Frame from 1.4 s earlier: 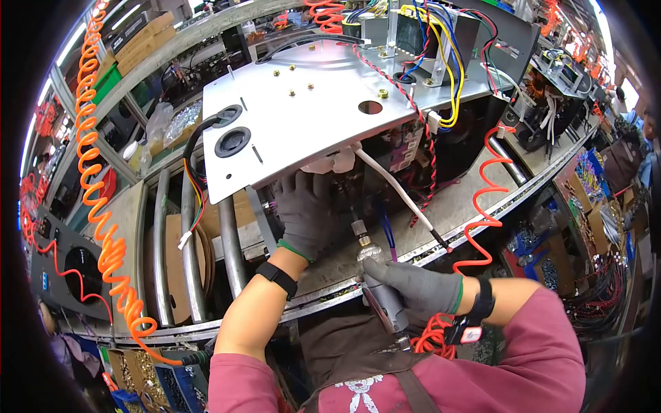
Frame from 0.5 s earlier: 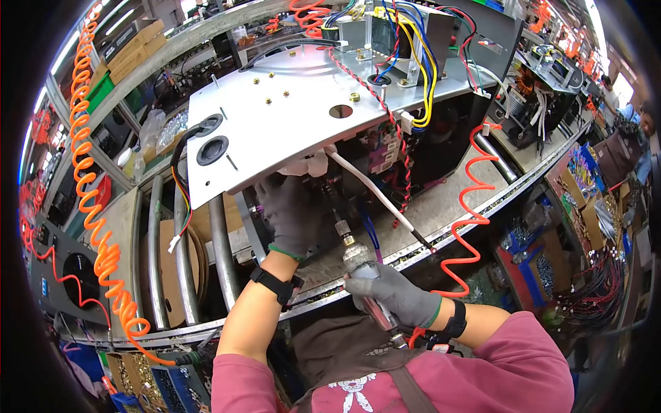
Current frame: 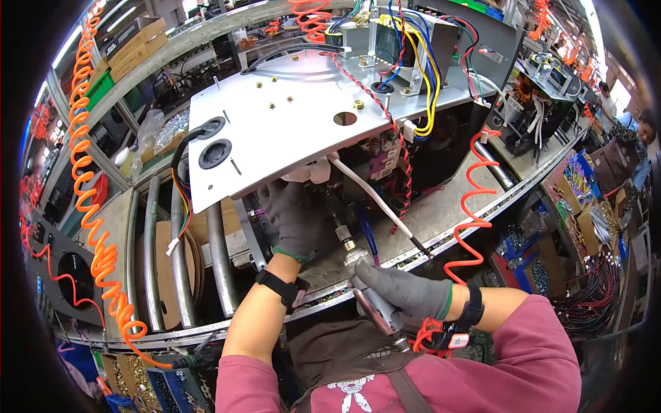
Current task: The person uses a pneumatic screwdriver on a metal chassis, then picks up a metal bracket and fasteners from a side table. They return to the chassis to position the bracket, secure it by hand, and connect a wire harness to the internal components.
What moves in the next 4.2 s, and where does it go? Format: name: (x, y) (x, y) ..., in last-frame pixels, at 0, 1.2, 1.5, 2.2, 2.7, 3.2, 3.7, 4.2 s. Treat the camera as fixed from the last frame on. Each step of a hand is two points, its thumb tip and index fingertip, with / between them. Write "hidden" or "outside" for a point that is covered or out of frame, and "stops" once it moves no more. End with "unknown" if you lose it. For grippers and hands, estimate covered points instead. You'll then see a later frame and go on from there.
left hand: (317, 189)/(306, 166) (311, 194)/(306, 164) (317, 193)/(305, 166) (311, 203)/(307, 177) (313, 205)/(307, 174) (312, 204)/(305, 174) (311, 207)/(310, 186) (292, 188)/(294, 178)
right hand: (356, 270)/(358, 301) (352, 279)/(359, 295) (356, 281)/(349, 286) (361, 274)/(351, 282) stops

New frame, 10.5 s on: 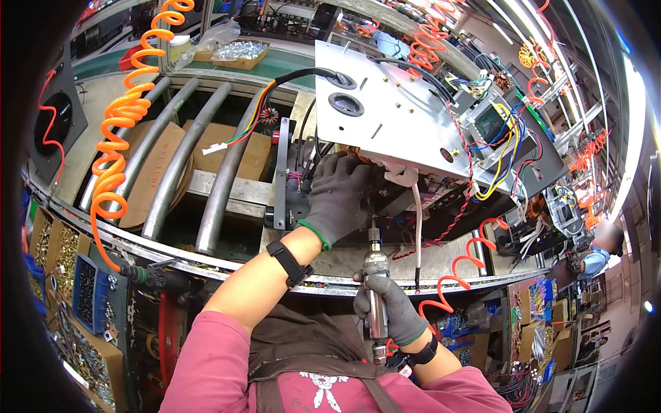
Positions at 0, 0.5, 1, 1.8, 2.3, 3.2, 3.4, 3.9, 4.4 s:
left hand: (362, 200)/(368, 171) (368, 200)/(373, 171) (366, 202)/(377, 174) (399, 163)/(402, 141) (401, 167)/(403, 146) (385, 159)/(401, 132) (403, 164)/(405, 139) (397, 165)/(398, 139) (399, 167)/(404, 139)
right hand: (371, 279)/(355, 279) (371, 278)/(357, 284) (368, 279)/(357, 286) (370, 276)/(365, 291) stops

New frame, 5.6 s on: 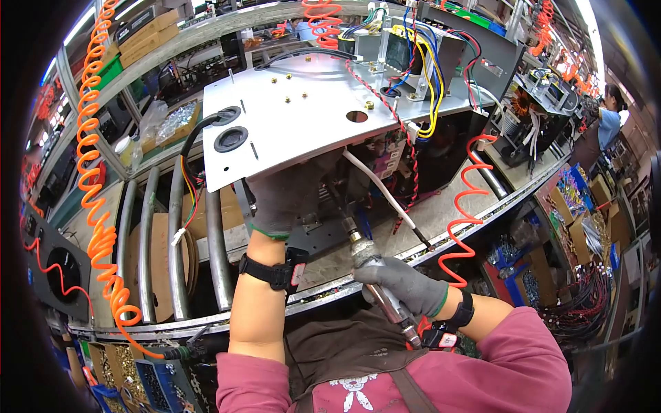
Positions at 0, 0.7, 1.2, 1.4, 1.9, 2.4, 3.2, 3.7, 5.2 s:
silver pneumatic screwdriver: (374, 274) (373, 273) (373, 273) (373, 273) (372, 273) (372, 273) (374, 273) (458, 243) hidden
left hand: (337, 151)/(316, 127) (331, 151)/(312, 126) (337, 149)/(315, 129) (334, 156)/(316, 124) (334, 155)/(314, 126) (336, 153)/(315, 123) (336, 149)/(316, 131) (331, 164)/(308, 140) (279, 199)/(276, 191)
right hand: (355, 273)/(362, 284) (356, 273)/(361, 284) (358, 274)/(362, 283) (358, 274)/(362, 283) (356, 273)/(362, 282) (355, 275)/(360, 282) (359, 273)/(364, 287) (457, 261)/(455, 240) (326, 157)/(329, 157)

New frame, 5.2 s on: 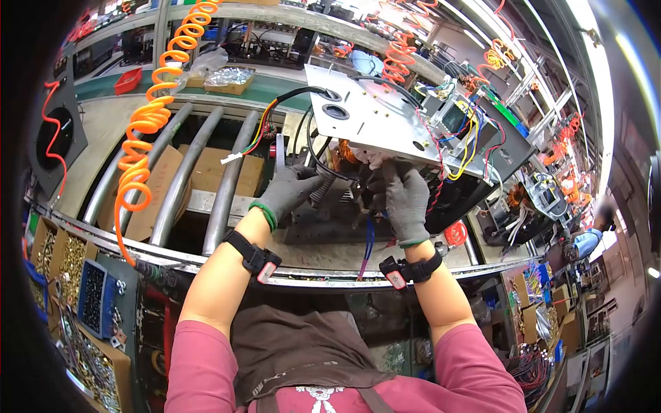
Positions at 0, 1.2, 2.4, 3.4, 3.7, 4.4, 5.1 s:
metal chassis with silver top plate and wiring: (393, 148) (381, 155) (363, 163) (372, 164) (369, 158) (355, 151) (363, 168)
left hand: (320, 180)/(315, 174) (281, 199)/(269, 171) (304, 232)/(291, 211) (292, 226)/(277, 200) (287, 229)/(278, 204) (271, 192)/(263, 187) (287, 234)/(275, 225)
right hand: (385, 162)/(382, 165) (479, 184)/(465, 190) (462, 142)/(454, 149) (340, 203)/(322, 187) (367, 187)/(351, 172) (455, 145)/(426, 148) (439, 136)/(429, 149)

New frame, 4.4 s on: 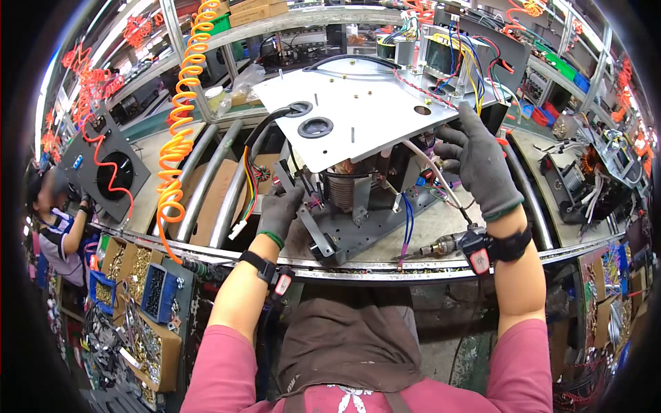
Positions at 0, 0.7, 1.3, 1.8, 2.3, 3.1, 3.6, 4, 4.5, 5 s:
metal chassis with silver top plate and wiring: (374, 134) (381, 151) (363, 150) (367, 186) (370, 173) stops
left hand: (301, 190)/(296, 186) (318, 228)/(311, 221) (281, 216)/(280, 222) (313, 272)/(317, 273) (307, 251)/(280, 232) (308, 236)/(309, 233) (276, 209)/(275, 190) (245, 204)/(244, 188) (329, 279)/(319, 255) (360, 299)/(353, 286)
right hand: (469, 101)/(442, 114) (456, 97)/(450, 115) (433, 245)/(438, 236) (466, 242)/(461, 227) (412, 268)/(401, 253) (374, 266)/(371, 250) (375, 264)/(379, 251) (372, 264)/(374, 250) (365, 296)/(361, 275) (388, 256)/(389, 226)

